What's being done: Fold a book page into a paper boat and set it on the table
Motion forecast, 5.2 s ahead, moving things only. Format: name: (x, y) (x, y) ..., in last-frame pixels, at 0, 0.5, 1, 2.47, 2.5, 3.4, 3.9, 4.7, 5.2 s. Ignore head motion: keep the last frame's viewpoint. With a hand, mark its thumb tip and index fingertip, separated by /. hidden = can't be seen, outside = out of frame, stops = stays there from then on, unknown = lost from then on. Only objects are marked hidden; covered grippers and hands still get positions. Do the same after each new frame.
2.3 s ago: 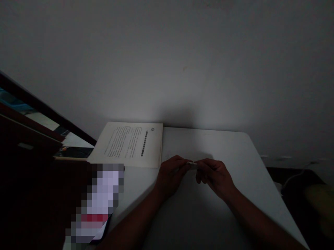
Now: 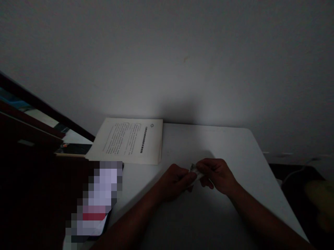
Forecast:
book page folded into a paper boat: (195, 172) (195, 168) (195, 168) (192, 164) (192, 164) (191, 165) (195, 170) (189, 178) (188, 173)
left hand: (197, 175)/(190, 194) (195, 171)/(186, 187) (194, 171)/(183, 187) (194, 170)/(191, 181) (195, 169)/(191, 181) (194, 169)/(192, 180) (192, 170)/(194, 177) (186, 161)/(179, 176) (179, 156)/(177, 175)
right hand: (197, 165)/(195, 173) (200, 163)/(196, 169) (200, 164)/(196, 169) (196, 168)/(197, 175) (196, 168)/(197, 175) (199, 161)/(200, 175) (202, 165)/(200, 175) (196, 177)/(202, 188) (198, 174)/(202, 184)

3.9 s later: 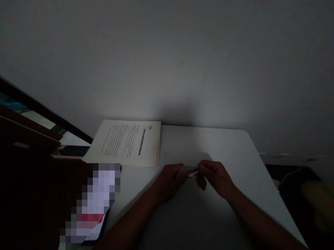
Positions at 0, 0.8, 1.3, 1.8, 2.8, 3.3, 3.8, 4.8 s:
book page folded into a paper boat: (193, 172) (186, 180) (185, 175) (186, 164) (190, 184) (190, 180) (194, 164) (207, 172)
left hand: (189, 172)/(191, 179) (183, 163)/(176, 179) (176, 158)/(175, 177) (181, 159)/(179, 168) (190, 171)/(188, 177) (184, 164)/(182, 170) (175, 158)/(176, 160) (191, 179)/(189, 178)
right hand: (199, 167)/(197, 177) (193, 179)/(199, 190) (195, 176)/(199, 186) (196, 168)/(197, 177) (191, 177)/(201, 186) (195, 168)/(202, 179) (211, 155)/(203, 154) (218, 149)/(214, 154)

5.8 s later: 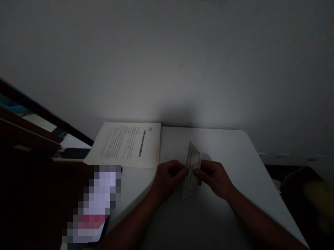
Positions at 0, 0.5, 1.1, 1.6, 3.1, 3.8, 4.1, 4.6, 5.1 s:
book page folded into a paper boat: (191, 171) (190, 174) (186, 171) (185, 173) (191, 193) (190, 203) (189, 208) (188, 197) (187, 187)
left hand: (188, 170)/(185, 175) (188, 170)/(181, 181) (184, 166)/(177, 178) (184, 167)/(181, 177) (194, 178)/(201, 184) (195, 178)/(190, 192) (197, 183)/(202, 194) (191, 176)/(190, 190) (189, 170)/(190, 185)
right hand: (193, 173)/(193, 175) (192, 174)/(197, 184) (189, 179)/(197, 190) (190, 179)/(195, 188) (195, 173)/(200, 185) (194, 174)/(195, 175) (196, 171)/(195, 171) (201, 163)/(195, 161) (191, 178)/(194, 183)

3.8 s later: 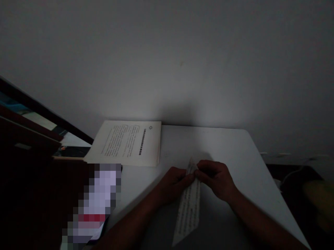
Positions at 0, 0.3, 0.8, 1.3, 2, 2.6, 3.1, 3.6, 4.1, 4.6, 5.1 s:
book page folded into a paper boat: (190, 201) (189, 207) (188, 195) (188, 186) (180, 173) (182, 165) (177, 162) (180, 157) (196, 160) (190, 169) (198, 167)
left hand: (195, 177)/(190, 191) (198, 182)/(202, 193) (192, 174)/(190, 189) (190, 169)/(190, 184) (177, 158)/(171, 174) (180, 161)/(177, 175) (175, 159)/(172, 176) (186, 163)/(184, 172) (196, 178)/(187, 160) (189, 165)/(190, 172) (193, 171)/(196, 167)
right hand: (194, 173)/(195, 174) (197, 170)/(195, 169) (201, 162)/(195, 160) (192, 176)/(194, 182) (188, 187)/(192, 195) (191, 174)/(182, 180) (195, 193)/(185, 190) (188, 179)/(187, 160) (196, 169)/(191, 168) (194, 165)/(193, 169) (195, 168)/(190, 167)

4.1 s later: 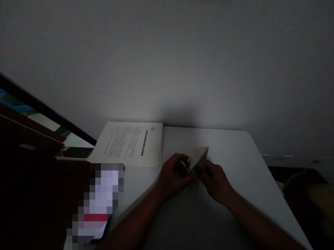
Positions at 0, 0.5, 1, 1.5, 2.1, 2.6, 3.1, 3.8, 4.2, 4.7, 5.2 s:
book page folded into a paper boat: (197, 160) (191, 169) (199, 168) (190, 162) (195, 169) (190, 162) (179, 159) (184, 149) (183, 144) (173, 136) (175, 133)
left hand: (197, 178)/(188, 161) (191, 166)/(191, 172) (194, 171)/(197, 167) (179, 158)/(193, 156) (192, 167)/(202, 166) (197, 174)/(188, 153) (173, 153)/(178, 145) (179, 159)/(171, 143) (175, 160)/(174, 162) (170, 160)/(170, 162) (170, 160)/(169, 163)
right hand: (197, 169)/(193, 169) (195, 166)/(194, 170) (196, 168)/(191, 168) (200, 165)/(203, 155) (197, 169)/(193, 166) (193, 173)/(188, 172) (188, 194)/(188, 177) (192, 175)/(192, 174) (187, 169)/(187, 168) (174, 154)/(173, 154) (187, 144)/(186, 140)

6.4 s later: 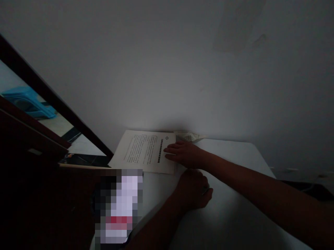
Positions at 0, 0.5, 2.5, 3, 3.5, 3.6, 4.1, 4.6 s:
book page with a bold heading: (147, 151) (147, 152) (229, 195) (225, 173) (215, 170) (211, 171) (212, 179) (207, 180)
left hand: (211, 192)/(207, 190) (210, 190)/(206, 189) (182, 151)/(200, 152) (187, 156)/(196, 159) (181, 150)/(192, 153) (182, 149)/(194, 152) (204, 161)/(196, 154) (197, 157)/(191, 152)
right hand: (175, 160)/(168, 159) (172, 175)/(171, 165) (246, 156)/(243, 155) (255, 143)/(240, 152) unknown

